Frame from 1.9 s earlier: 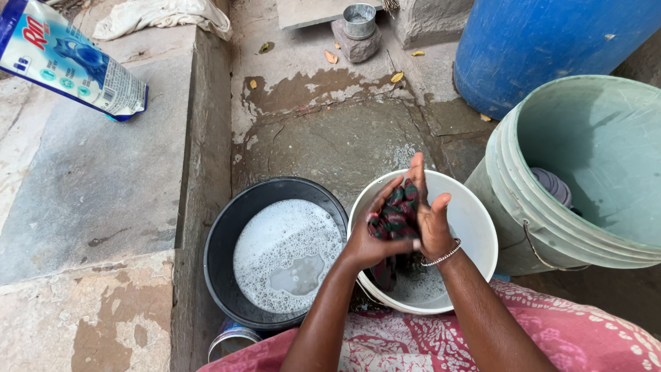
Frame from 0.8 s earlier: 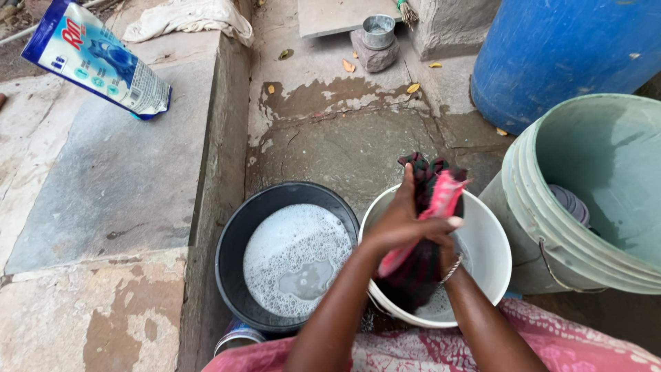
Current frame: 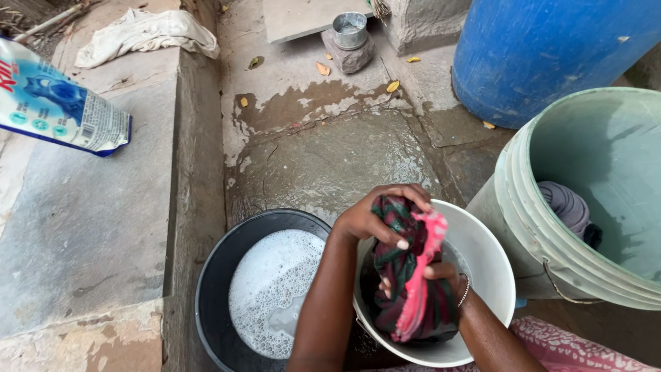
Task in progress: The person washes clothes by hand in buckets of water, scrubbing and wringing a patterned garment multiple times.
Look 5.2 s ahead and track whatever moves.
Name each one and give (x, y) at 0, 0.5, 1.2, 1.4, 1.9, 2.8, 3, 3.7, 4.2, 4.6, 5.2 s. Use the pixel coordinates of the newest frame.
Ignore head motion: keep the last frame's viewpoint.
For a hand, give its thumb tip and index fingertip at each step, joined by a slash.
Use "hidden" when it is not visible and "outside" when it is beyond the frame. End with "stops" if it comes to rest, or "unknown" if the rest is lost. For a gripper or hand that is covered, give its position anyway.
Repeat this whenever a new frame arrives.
green and maroon striped garment with pink border: (411, 263) (400, 279) (407, 306) (415, 307) (410, 260) (399, 246) (398, 243) (409, 214) (433, 230) (429, 225) (379, 235)
left hand: (403, 250)/(423, 213) (417, 260)/(417, 229) (432, 235)/(436, 227) (442, 230)/(441, 211) (416, 317)/(392, 236) (435, 295)/(408, 238) (430, 292)/(401, 229) (428, 250)/(377, 211) (430, 324)/(398, 226) (439, 302)/(429, 263) (403, 245)/(393, 222)
right hand: (428, 273)/(387, 267) (378, 286)/(375, 262) (386, 252)/(397, 230) (391, 243)/(402, 224) (411, 274)/(403, 234) (466, 284)/(407, 250) (473, 336)/(413, 241) (397, 290)/(394, 254) (431, 255)/(427, 226) (419, 258)/(423, 219) (461, 325)/(417, 227)

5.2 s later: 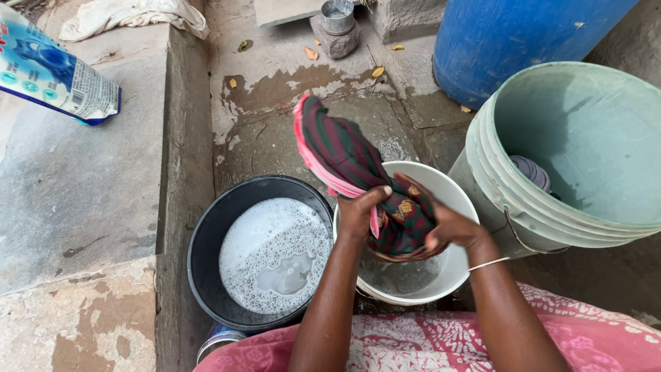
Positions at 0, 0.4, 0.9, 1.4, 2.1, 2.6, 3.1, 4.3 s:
green and maroon striped garment with pink border: (364, 181) (354, 180) (358, 181) (350, 179) (386, 196) (408, 190) (388, 197) (411, 196)
left hand: (385, 190)/(376, 172) (378, 187)/(369, 173) (370, 187)/(371, 172) (359, 183)/(371, 177) (409, 235)/(400, 201) (429, 253)/(415, 212) (354, 186)/(373, 175) (423, 217)/(385, 159)
right hand: (433, 247)/(398, 176) (377, 239)/(389, 183) (425, 231)/(398, 179) (374, 241)/(373, 209) (456, 197)/(401, 187) (436, 185)/(404, 166) (430, 242)/(404, 172) (412, 224)/(404, 183)

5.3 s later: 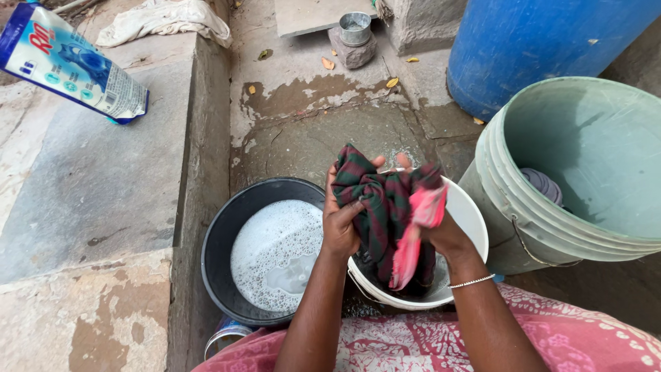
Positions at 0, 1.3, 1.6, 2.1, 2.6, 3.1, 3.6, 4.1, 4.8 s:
green and maroon striped garment with pink border: (390, 215) (400, 214) (398, 205) (397, 216) (394, 232) (411, 230) (363, 201) (418, 182) (406, 193)
left hand: (366, 202)/(342, 156) (389, 213)/(364, 173) (408, 231)/(367, 164) (390, 217)/(358, 166) (391, 269)/(376, 160) (425, 255)/(400, 167) (385, 198)/(329, 161) (456, 230)/(395, 152) (348, 150)/(437, 100)
right hand: (407, 235)/(401, 160) (427, 203)/(430, 167) (411, 190)/(422, 160) (423, 197)/(423, 182) (390, 267)/(388, 181) (397, 234)/(409, 166) (363, 274)/(365, 204) (397, 216)/(402, 182) (431, 215)/(368, 195)

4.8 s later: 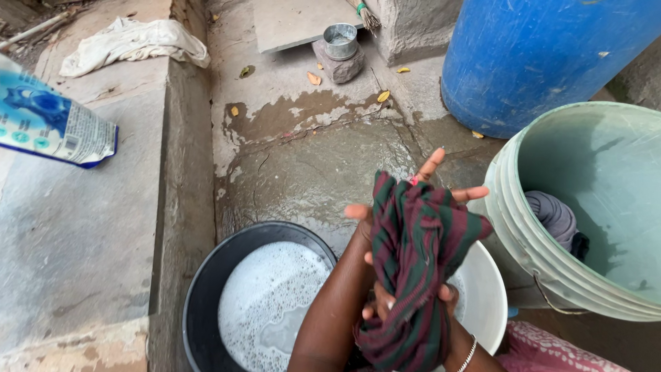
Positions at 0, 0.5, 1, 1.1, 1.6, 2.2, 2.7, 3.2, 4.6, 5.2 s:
green and maroon striped garment with pink border: (415, 263) (403, 269) (405, 290) (399, 295) (396, 315) (397, 310) (394, 266) (408, 263) (415, 220) (433, 266)
left hand: (343, 216)/(445, 149) (390, 275)/(439, 226) (428, 280)/(411, 226) (427, 284)/(409, 224) (415, 268)/(410, 238) (426, 251)/(394, 220) (419, 293)/(353, 246) (390, 343)/(350, 244) (464, 290)/(383, 235) (416, 256)/(389, 206)
right hand: (447, 289)/(369, 256) (432, 305)/(364, 286) (403, 314)/(378, 286) (389, 312)/(374, 279) (360, 283)/(364, 251) (373, 259)/(378, 236) (371, 270)/(370, 244) (408, 252)/(404, 226) (401, 297)/(393, 265) (470, 316)/(398, 273)

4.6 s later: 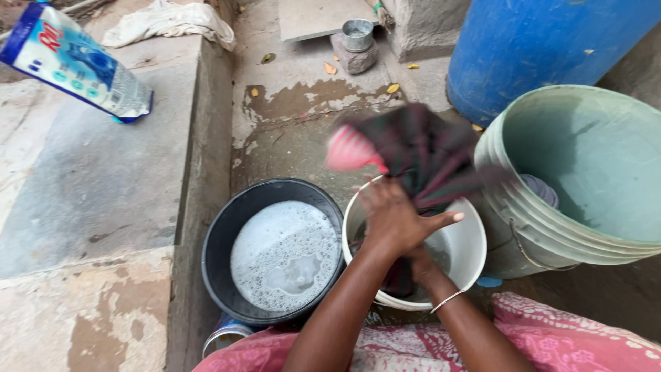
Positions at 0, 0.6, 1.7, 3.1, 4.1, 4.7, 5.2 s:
green and maroon striped garment with pink border: (415, 174) (427, 201) (394, 206) (404, 239) (438, 249) (452, 220) (409, 199)
left hand: (452, 221)/(388, 178) (413, 202)/(394, 155) (381, 157)/(377, 148) (387, 250)/(392, 235) (416, 233)/(432, 234) (432, 210)/(430, 202) (386, 189)/(403, 222)
right hand: (397, 243)/(392, 223) (453, 225)/(398, 200) (451, 218)/(379, 208) (423, 203)/(453, 175) (446, 243)/(429, 220) (427, 222)/(411, 214) (381, 227)/(375, 230)

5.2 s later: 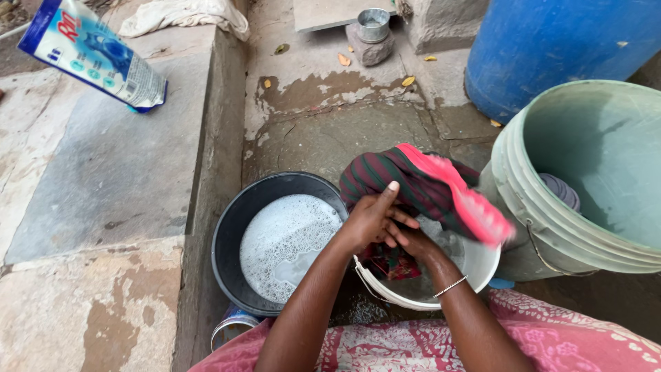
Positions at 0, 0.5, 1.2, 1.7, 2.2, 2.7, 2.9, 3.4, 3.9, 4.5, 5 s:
green and maroon striped garment with pink border: (418, 196) (422, 194) (410, 202) (399, 188) (420, 200) (416, 191) (399, 180) (412, 181) (409, 204) (405, 200) (404, 187)
left hand: (394, 186)/(410, 220) (356, 164)/(355, 180) (393, 200)/(395, 181) (396, 189)/(387, 154) (413, 216)/(401, 159) (420, 192)/(375, 160) (405, 180)/(354, 154) (424, 201)/(374, 150) (359, 178)/(408, 183) (379, 174)/(403, 171) (424, 221)/(415, 170)
right hand: (389, 224)/(383, 227) (407, 226)/(393, 211) (426, 214)/(406, 212) (418, 231)/(388, 213) (382, 256)/(381, 229) (372, 236)/(394, 207) (373, 242)/(397, 192) (373, 238)/(395, 195) (427, 233)/(380, 213) (453, 227)/(389, 215) (391, 252)/(394, 217)

